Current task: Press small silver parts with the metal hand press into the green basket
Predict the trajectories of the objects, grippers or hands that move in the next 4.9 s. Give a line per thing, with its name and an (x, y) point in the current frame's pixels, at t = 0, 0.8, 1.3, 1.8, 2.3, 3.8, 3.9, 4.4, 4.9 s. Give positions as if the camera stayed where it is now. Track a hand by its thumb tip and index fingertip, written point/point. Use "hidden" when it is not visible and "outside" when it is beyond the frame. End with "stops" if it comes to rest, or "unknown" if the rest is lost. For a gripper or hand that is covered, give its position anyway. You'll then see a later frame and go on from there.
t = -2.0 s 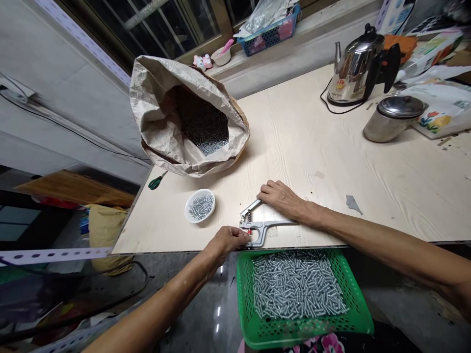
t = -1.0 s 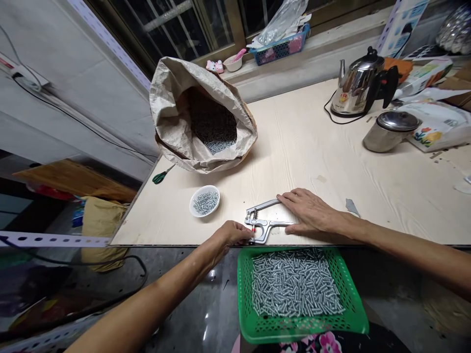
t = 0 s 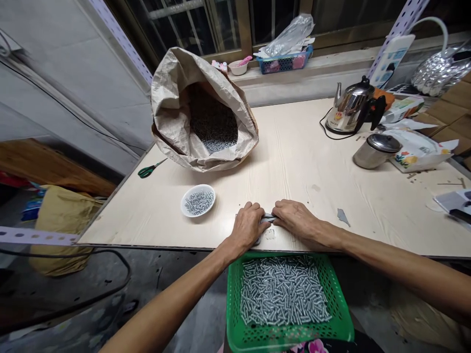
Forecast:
metal hand press: (268, 218) (251, 219) (249, 218) (249, 213) (252, 215) (247, 224) (247, 219) stops
green plastic basket of silver parts: (286, 298) (286, 298) (286, 298) (286, 298) (286, 312) (262, 314) stops
left hand: (270, 222)/(265, 222) (241, 225)/(238, 229) (241, 222)/(243, 226) (236, 280)/(220, 259) (235, 305)/(236, 290) (242, 237)/(246, 232) (256, 244)/(258, 230) (277, 241)/(265, 217) (202, 197)/(205, 199)
right hand: (274, 220)/(279, 221) (261, 222)/(260, 223) (260, 220)/(260, 222) (258, 219)/(260, 221) (259, 218)/(259, 219) (258, 221)/(252, 215) (263, 213)/(256, 205) (250, 197)/(252, 199) (254, 212)/(246, 209)

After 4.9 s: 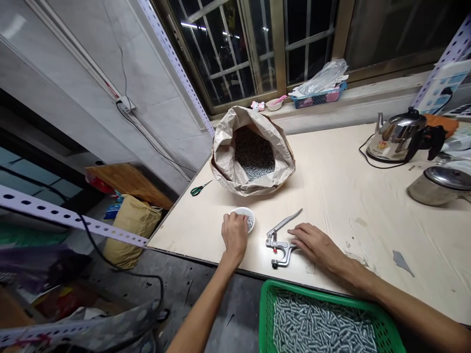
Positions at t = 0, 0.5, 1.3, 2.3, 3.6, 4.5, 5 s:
metal hand press: (286, 245) (285, 247) (286, 245) (288, 245) (288, 249) (290, 253) (298, 249)
small silver part: hidden hidden hidden (269, 248) (276, 259) (276, 263) hidden
left hand: (246, 217)/(247, 219) (241, 210)/(242, 211) (261, 248)/(263, 252) (272, 247)/(270, 250) (283, 259)/(277, 262) (279, 261)/(275, 266) (297, 255)/(296, 231)
right hand: (295, 239)/(287, 235) (291, 248)/(287, 245) (292, 252)/(287, 240) (294, 245)/(298, 245) (295, 254)/(294, 242) (304, 260)/(298, 232) (306, 259)/(301, 236)

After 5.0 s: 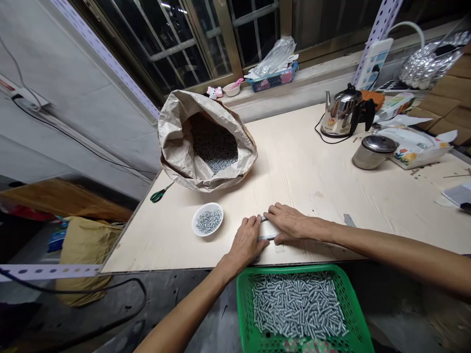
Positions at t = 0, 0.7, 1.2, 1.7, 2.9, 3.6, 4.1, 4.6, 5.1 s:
metal hand press: (267, 235) (258, 236) (256, 236) stops
left hand: (266, 241)/(264, 218) (247, 230)/(244, 224) (247, 247)/(243, 253) (243, 239)/(241, 249) (261, 279)/(262, 284) (204, 217)/(208, 217) (204, 218)/(208, 218) (238, 242)/(240, 243) (233, 248)/(239, 245)
right hand: (276, 243)/(268, 222) (270, 230)/(260, 204) (267, 232)/(267, 235) (266, 232)/(266, 235) (267, 231)/(267, 235) (267, 230)/(265, 235) (266, 231)/(265, 234) stops

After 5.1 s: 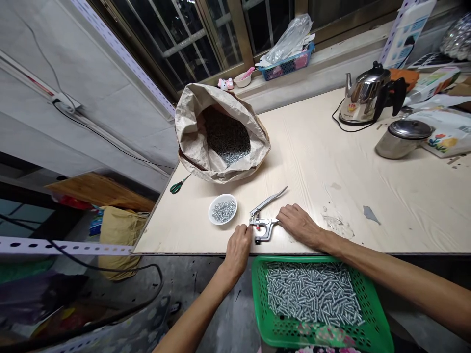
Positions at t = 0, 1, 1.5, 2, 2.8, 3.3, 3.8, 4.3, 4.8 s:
metal hand press: (268, 222) (267, 223) (268, 226) (269, 228) (277, 224) (278, 220) (268, 226) (263, 219) (263, 217)
small silver part: (253, 229) (256, 231) (257, 238) (258, 240) hidden hidden (252, 233) (254, 230) hidden
left hand: (247, 235)/(252, 233) (262, 233)/(257, 241) (263, 238)/(257, 242) (264, 240)/(256, 245) (275, 232)/(273, 213) (279, 222)/(277, 222) (250, 227)/(248, 234) (258, 228)/(251, 235) (248, 223)/(250, 223)
right hand: (278, 219)/(280, 221) (279, 219)/(280, 223) (277, 222)/(279, 224) (285, 232)/(270, 202) (284, 228)/(278, 212) (283, 217)/(285, 219) (285, 235)/(278, 213) (279, 215)/(272, 219) (277, 215)/(267, 208)

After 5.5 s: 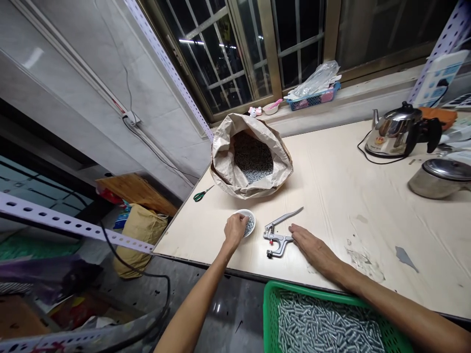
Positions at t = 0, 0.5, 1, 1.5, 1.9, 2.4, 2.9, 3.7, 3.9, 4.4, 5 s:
small silver part: hidden hidden hidden hidden hidden (269, 246) (272, 248) (274, 254) (274, 253) (274, 255) hidden
left hand: (245, 217)/(245, 220) (245, 216)/(247, 215) (249, 227)/(253, 227) (257, 252)/(260, 249) (254, 252)/(257, 256) (271, 244)/(269, 248) (276, 247)/(271, 256) (280, 255)/(268, 258) (282, 254)/(268, 259) (283, 255)/(269, 260) (279, 249)/(273, 253)
right hand: (297, 239)/(285, 232) (297, 238)/(286, 232) (297, 240)/(287, 235) (296, 240)/(287, 235) (294, 240)/(288, 238) (295, 239)/(292, 240) (294, 239)/(294, 242) (294, 239)/(295, 243) (293, 241)/(294, 244) (297, 250)/(281, 221) (296, 248)/(293, 231)

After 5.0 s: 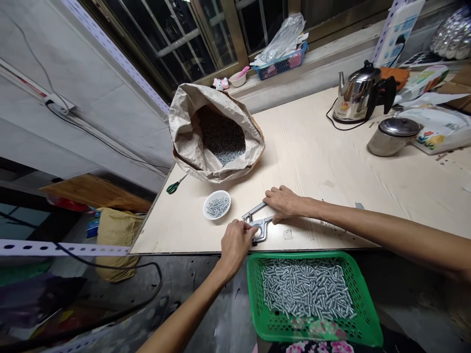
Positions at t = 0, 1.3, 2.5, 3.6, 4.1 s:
left hand: (256, 226)/(250, 231) (244, 229)/(241, 239) (222, 217)/(226, 216) (246, 223)/(246, 226) (252, 227)/(248, 232)
right hand: (272, 223)/(269, 207) (271, 227)/(266, 221) (269, 214)/(267, 216) stops

